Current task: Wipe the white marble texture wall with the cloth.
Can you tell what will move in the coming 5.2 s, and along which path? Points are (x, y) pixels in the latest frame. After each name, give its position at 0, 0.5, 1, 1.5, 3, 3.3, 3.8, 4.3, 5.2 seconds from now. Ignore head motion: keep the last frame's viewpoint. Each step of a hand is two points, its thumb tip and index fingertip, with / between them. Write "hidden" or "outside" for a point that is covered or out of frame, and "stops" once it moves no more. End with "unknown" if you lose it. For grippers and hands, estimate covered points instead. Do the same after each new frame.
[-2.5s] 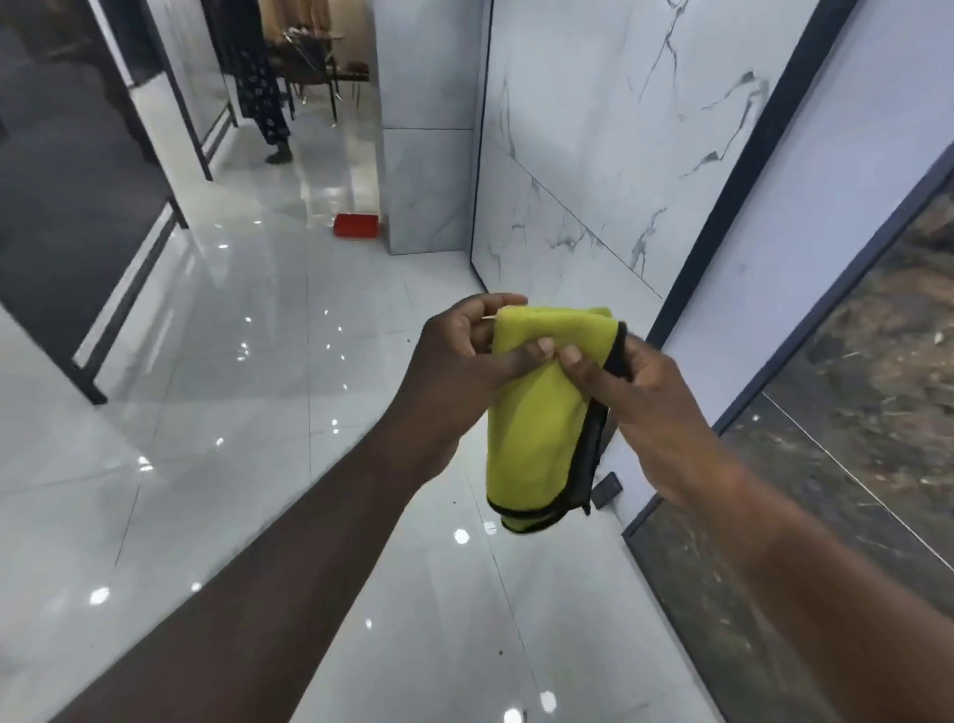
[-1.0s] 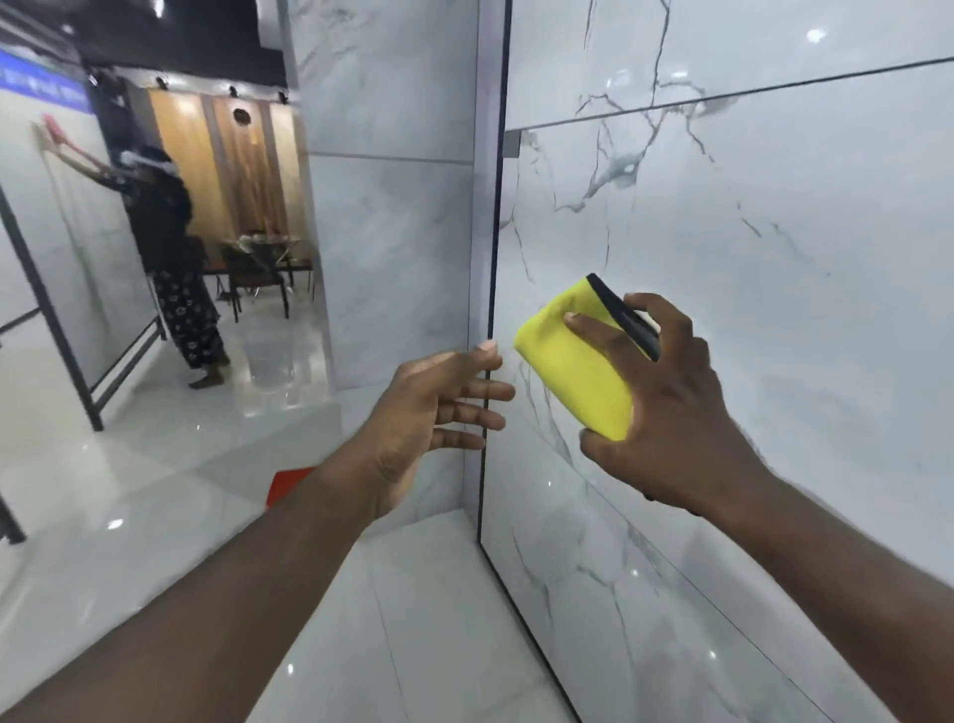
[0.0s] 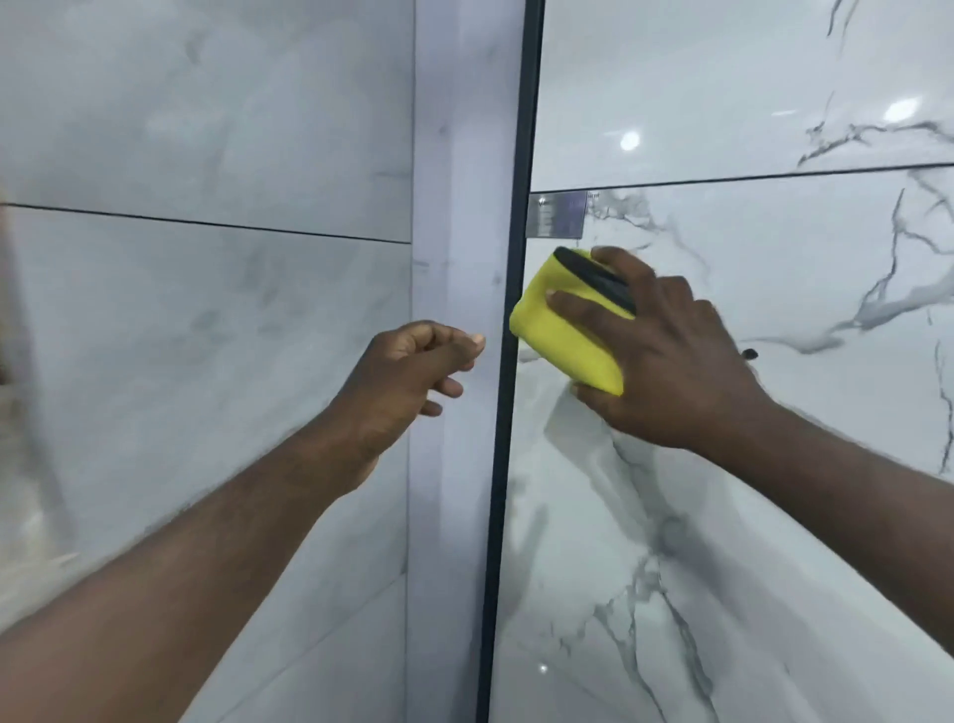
yellow cloth with black trim: (584, 323) (570, 227) (549, 242) (624, 248) (930, 253) outside outside outside outside
left hand: (478, 331)/(476, 345) (489, 258)/(489, 247) (485, 219)/(491, 203) (543, 243)/(531, 201) (703, 291)/(697, 207) (713, 286)/(700, 208) (864, 284)/(876, 187) (862, 285)/(873, 193) outside
right hand: (578, 383)/(565, 284) (538, 252)/(518, 197) (519, 261)/(514, 222) (609, 249)/(615, 200) (867, 241)/(925, 173) outside outside outside outside

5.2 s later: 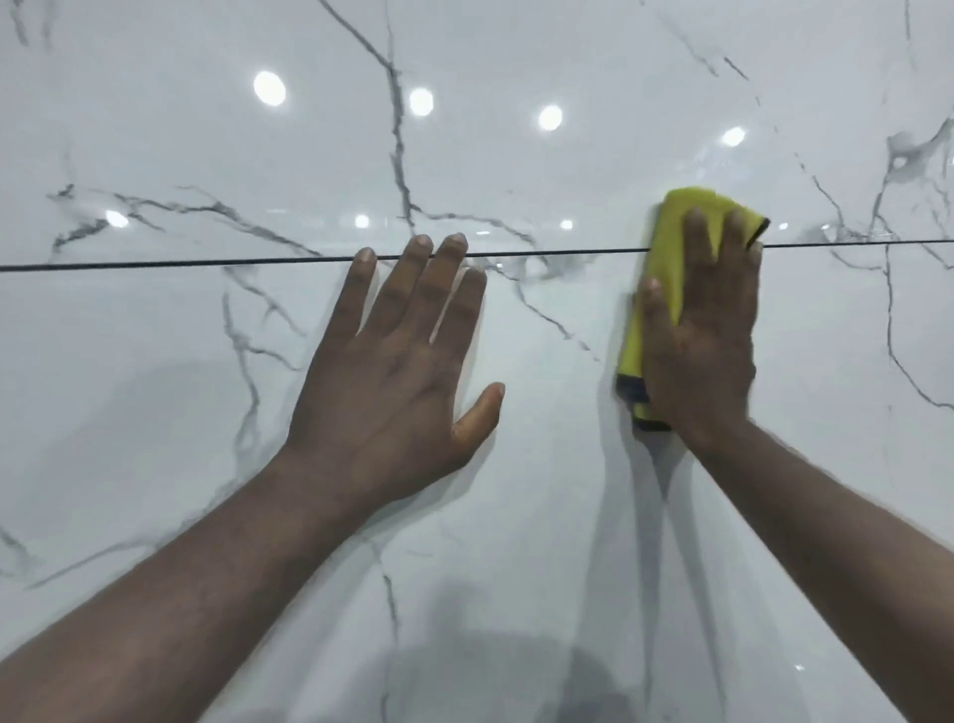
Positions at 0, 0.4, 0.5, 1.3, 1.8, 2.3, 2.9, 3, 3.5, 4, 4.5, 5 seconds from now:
yellow cloth with black trim: (686, 306) (764, 312) (690, 364) (730, 355) (806, 340) outside outside outside outside outside outside outside
left hand: (488, 371)/(457, 260) (576, 361)/(558, 266) (575, 361)/(554, 267) (594, 355)/(552, 279) (754, 335)/(730, 260) (811, 342)/(800, 268) (916, 316)/(906, 247) (929, 321)/(919, 251) (931, 332)/(921, 263) stops
right hand: (630, 296)/(657, 226) (700, 317)/(728, 245) (673, 400)/(654, 340) (715, 396)/(696, 338) (815, 353)/(800, 302) (950, 267)/outside outside outside outside outside outside outside

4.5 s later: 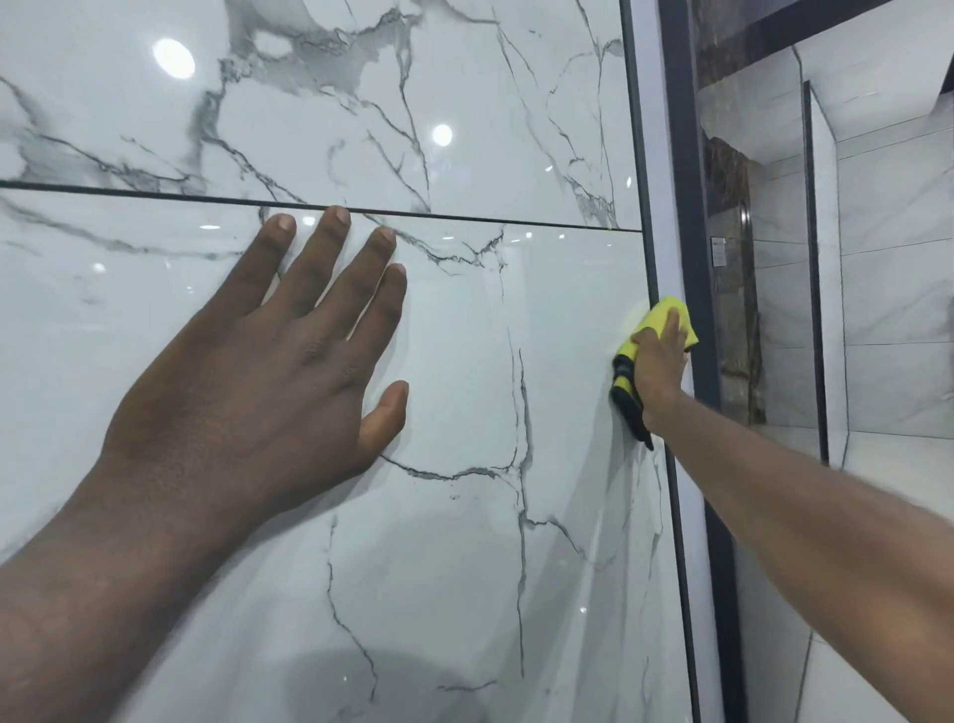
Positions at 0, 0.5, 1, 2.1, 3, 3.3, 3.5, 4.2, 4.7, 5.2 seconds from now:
yellow cloth with black trim: (647, 365) (628, 376) (635, 361) (485, 450) (174, 553) outside (116, 487) hidden hidden hidden
left hand: (394, 368)/(371, 246) (393, 367)/(372, 247) (394, 369)/(373, 251) (210, 456)/(204, 305) outside outside outside unknown
right hand: (636, 334)/(664, 301) (622, 370)/(645, 314) (620, 352)/(647, 311) (474, 451)/(508, 372) (108, 523)/(228, 388) outside outside/(132, 312) unknown

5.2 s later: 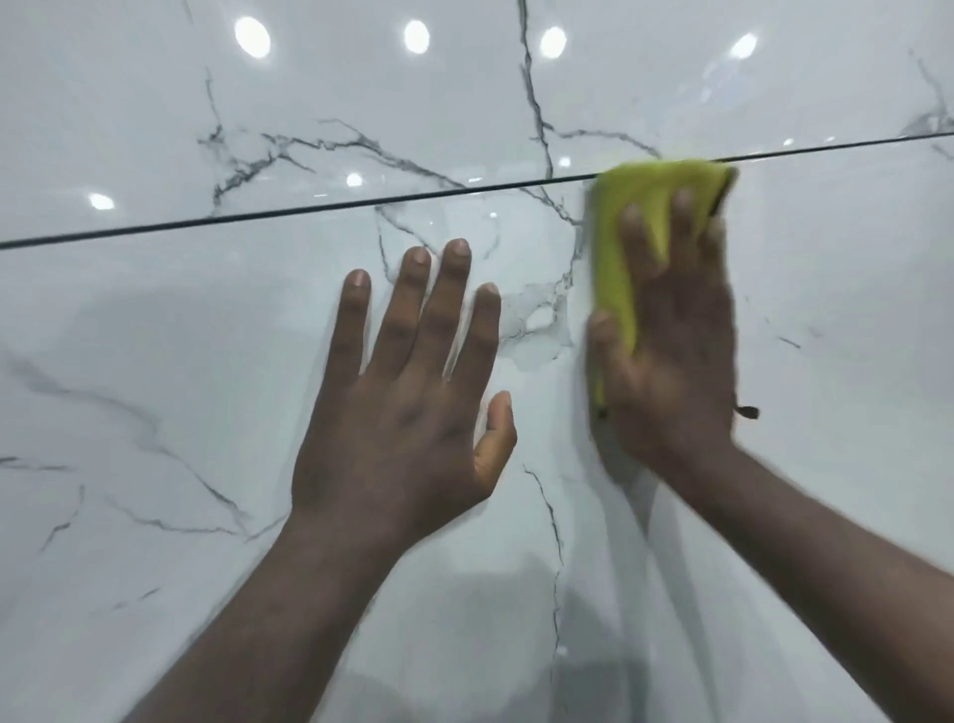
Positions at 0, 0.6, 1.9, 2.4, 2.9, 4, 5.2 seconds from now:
yellow cloth with black trim: (659, 286) (471, 364) outside outside (312, 610) (627, 369) (898, 298)
left hand: (486, 381)/(463, 278) (172, 514)/(129, 384) outside outside (87, 617)/(36, 517) (424, 503)/(397, 414) (731, 392)/(711, 311)
right hand: (606, 307)/(646, 215) (412, 393)/(423, 289) outside outside (303, 614)/(289, 529) (583, 391)/(615, 308) (864, 291)/(896, 237)

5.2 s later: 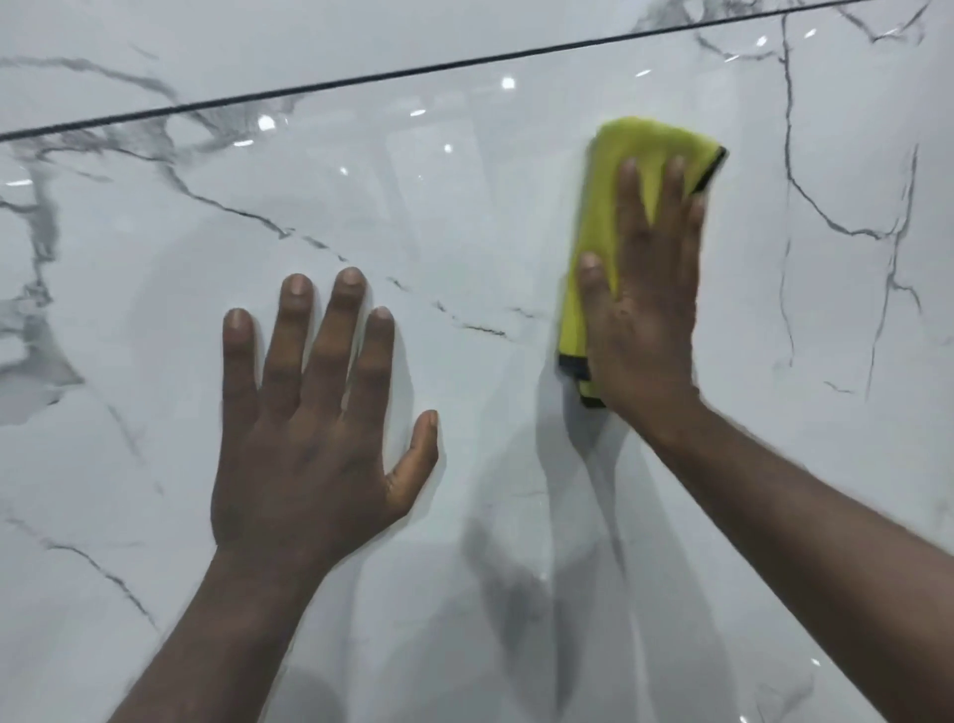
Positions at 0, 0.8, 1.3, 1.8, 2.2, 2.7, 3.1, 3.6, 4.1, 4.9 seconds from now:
yellow cloth with black trim: (634, 258) (786, 249) (873, 145) (872, 205) (904, 180) outside outside outside outside outside
left hand: (410, 397)/(349, 300) (569, 333)/(523, 253) (727, 252)/(704, 184) (771, 260)/(764, 189) (776, 263)/(765, 191) (901, 210)/(899, 146) (927, 198)/(924, 137) (924, 203)/(923, 142) (920, 206)/(921, 145) (912, 211)/(902, 150)
right hand: (591, 251)/(631, 174) (760, 230)/(802, 171) (819, 169)/(855, 96) (831, 227)/(861, 151) (861, 193)/(900, 122) (932, 213)/(948, 152) outside outside outside outside

